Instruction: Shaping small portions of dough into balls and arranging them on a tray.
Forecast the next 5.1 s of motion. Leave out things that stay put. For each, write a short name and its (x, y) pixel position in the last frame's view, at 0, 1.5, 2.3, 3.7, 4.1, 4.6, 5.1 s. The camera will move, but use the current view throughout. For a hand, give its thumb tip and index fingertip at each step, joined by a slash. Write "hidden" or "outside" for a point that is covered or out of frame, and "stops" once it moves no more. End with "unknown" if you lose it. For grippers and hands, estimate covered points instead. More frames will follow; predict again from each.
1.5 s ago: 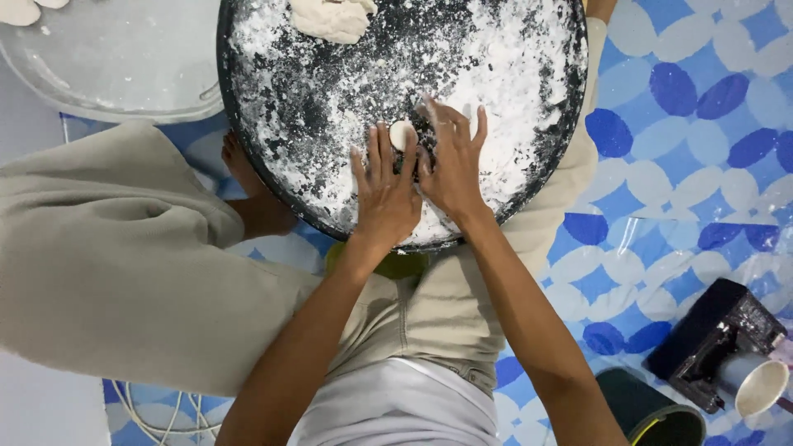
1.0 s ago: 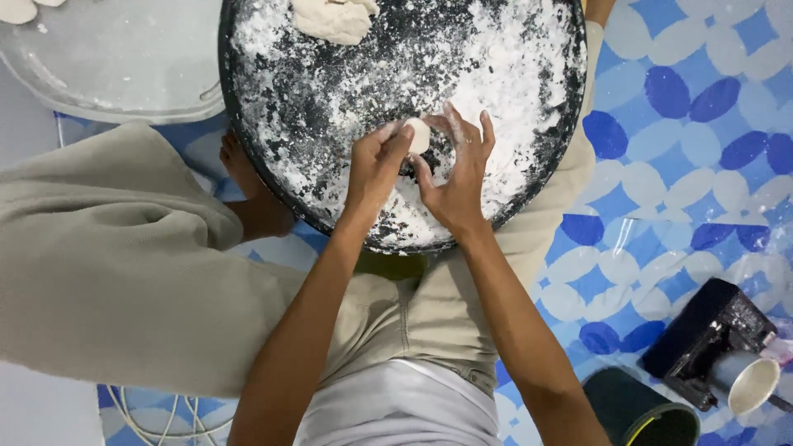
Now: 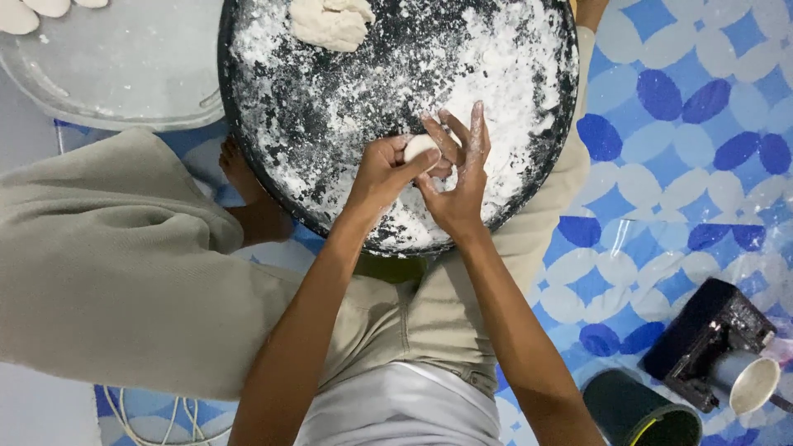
small oval dough piece: (421, 149) (438, 142) (439, 143) (443, 144) (429, 133) (426, 139) (430, 148)
left hand: (442, 151)/(435, 148) (435, 136)/(436, 136) (458, 158)/(451, 142) (451, 142)/(431, 109) (422, 122)/(421, 114) (425, 135)/(421, 115) (428, 152)/(424, 128)
right hand: (414, 160)/(478, 108) (426, 152)/(496, 114) (435, 144)/(502, 106) (432, 145)/(498, 107) (417, 149)/(495, 105) (421, 152)/(489, 111) (429, 155)/(493, 106)

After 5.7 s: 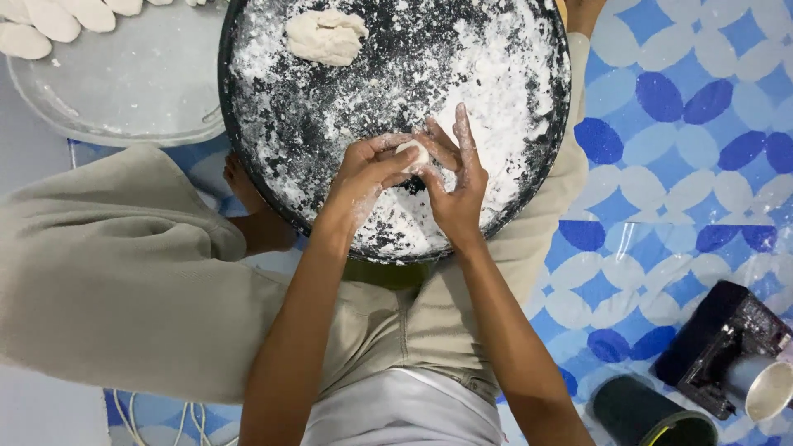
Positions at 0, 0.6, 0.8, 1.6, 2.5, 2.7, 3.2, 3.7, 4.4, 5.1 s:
small oval dough piece: (413, 155) (406, 158) (407, 152) (412, 153) (413, 150) (413, 150) (420, 148) (428, 149) (452, 132) (471, 118)
left hand: (417, 155)/(413, 141) (418, 156)/(408, 139) (420, 151)/(411, 127) (415, 142)/(410, 129) (417, 149)/(397, 107) (419, 154)/(396, 102) (422, 154)/(421, 137) (409, 138)/(396, 112) (399, 136)/(389, 117) (400, 137)/(394, 116)
right hand: (411, 163)/(463, 110) (416, 161)/(453, 110) (411, 168)/(443, 112) (404, 165)/(425, 127) (429, 153)/(434, 126) (424, 150)/(427, 140) (426, 150)/(430, 138) (435, 146)/(436, 137) (428, 159)/(473, 108) (465, 128)/(477, 108)

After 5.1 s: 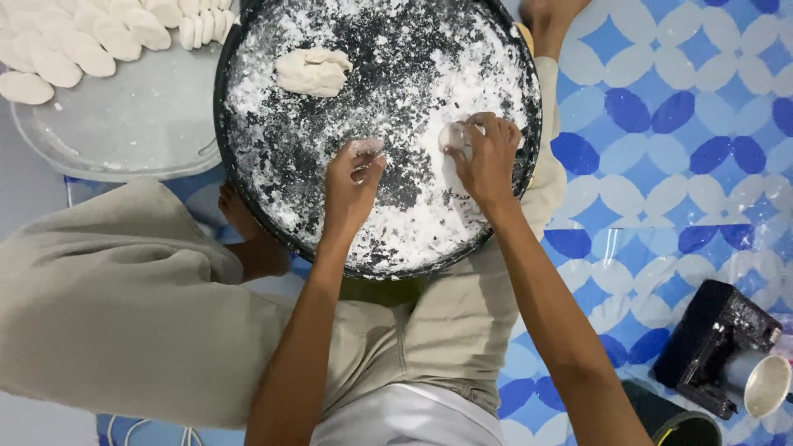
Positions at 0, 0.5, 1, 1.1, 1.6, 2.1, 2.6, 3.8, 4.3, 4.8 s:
small oval dough piece: (452, 136) (461, 124) (458, 128) (457, 129) (453, 134) (461, 139) (468, 143) (402, 168) (395, 166) (393, 173)
left hand: (384, 158)/(378, 140) (386, 158)/(381, 138) (391, 160)/(388, 143) (392, 159)/(388, 142) (386, 160)/(382, 145) (380, 161)/(378, 145) (384, 161)/(383, 146) (395, 162)/(394, 159) (393, 159)/(396, 162) (372, 153)/(378, 189)
right hand: (447, 146)/(457, 127) (470, 127)/(475, 122) (453, 127)/(468, 94) (450, 130)/(465, 100) (458, 133)/(454, 123) (438, 145)/(457, 115) (464, 149)/(475, 138) (414, 175)/(408, 159) (402, 177)/(402, 147) (403, 178)/(405, 172)

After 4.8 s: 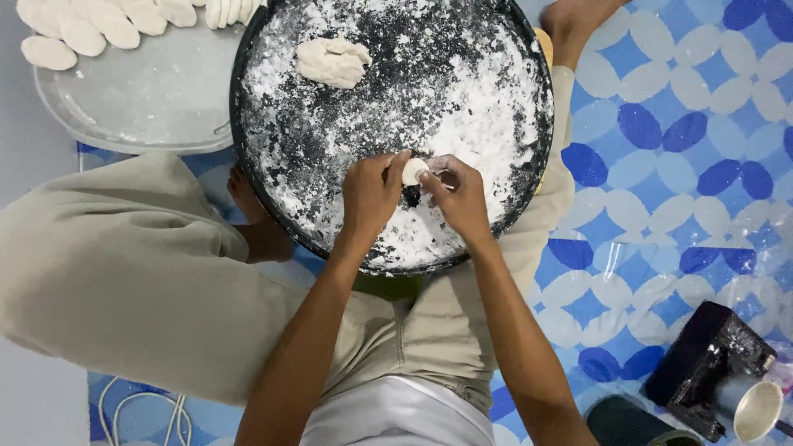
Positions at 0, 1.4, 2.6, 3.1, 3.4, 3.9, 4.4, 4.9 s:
small oval dough piece: (415, 171) (488, 129) (419, 149) (418, 148) (422, 165) (291, 130) (158, 95) (23, 60)
left hand: (397, 149)/(399, 185) (401, 162)/(411, 156) (404, 148)/(403, 156) (408, 146)/(405, 143) (419, 159)/(419, 152) (347, 50)/(350, 31) (78, 37)/(58, 22) (55, 75)/(35, 69)
right hand: (423, 177)/(426, 171) (485, 128)/(495, 115) (421, 161)/(426, 146) (419, 154)/(421, 148) (441, 147)/(431, 163) (431, 167)/(434, 151) (430, 181)/(428, 168) (425, 184)/(423, 170)

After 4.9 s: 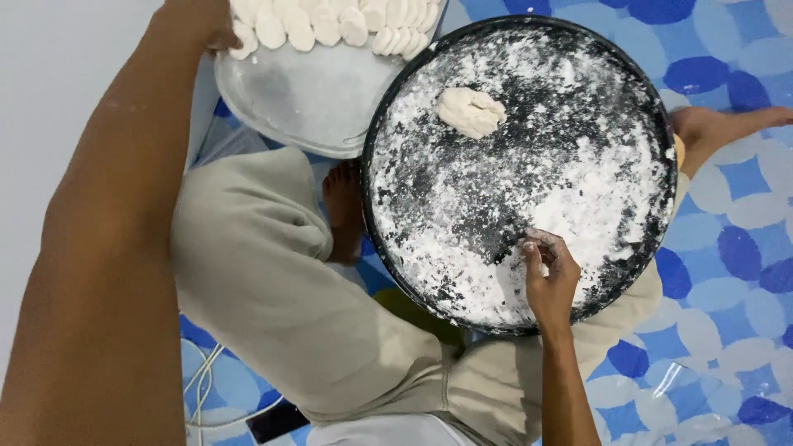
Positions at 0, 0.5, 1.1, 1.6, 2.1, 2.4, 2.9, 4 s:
large dough lump: (471, 111) (471, 111) (478, 119) (481, 116) (476, 112) (477, 117) (483, 122) (487, 126)
left hand: (234, 49)/(220, 39) (258, 19)/outside (443, 135)/(491, 91) (450, 116)/(482, 87) (449, 118)/(481, 84) (443, 121)/(493, 94) (448, 110)/(493, 93) (452, 129)/(498, 102)
right hand: (526, 247)/(529, 233) (515, 250)/(511, 241) (490, 230)/(495, 213) (463, 150)/(496, 115) (469, 129)/(485, 120) (466, 128)/(480, 117) (460, 136)/(471, 140) (450, 205)/(454, 210)

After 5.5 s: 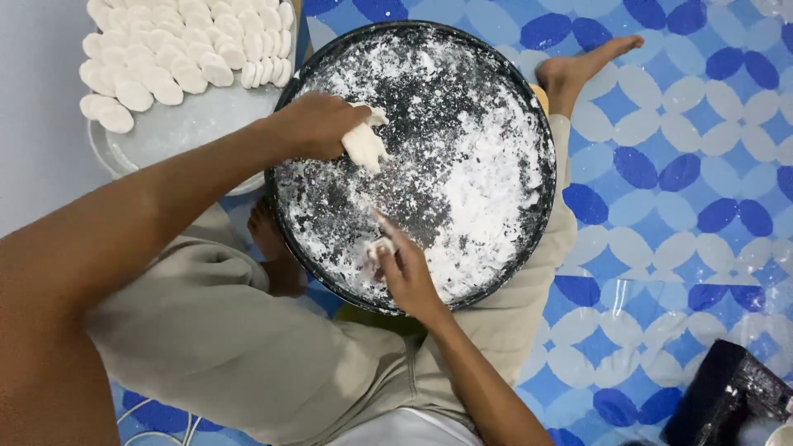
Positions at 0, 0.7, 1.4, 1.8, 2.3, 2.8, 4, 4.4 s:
large dough lump: (364, 139) (348, 123) (341, 123) (344, 120) stops
small rough dough piece: (380, 250) (387, 214) (374, 271) (387, 266) (402, 262) (397, 258) (397, 248) (390, 261)
left hand: (337, 137)/(361, 128) (374, 232)/(386, 187) (345, 161)/(327, 144) (299, 137)/(323, 126) (310, 127)/(327, 116) (340, 140)/(344, 106) (325, 130)/(344, 105) (336, 122)/(347, 95)
right hand: (382, 248)/(378, 213) (392, 194)/(386, 219) (375, 270)/(369, 231) (411, 250)/(392, 248) (387, 276)/(392, 239) (393, 258)/(385, 240) (389, 260)/(398, 211) (385, 265)/(377, 240)

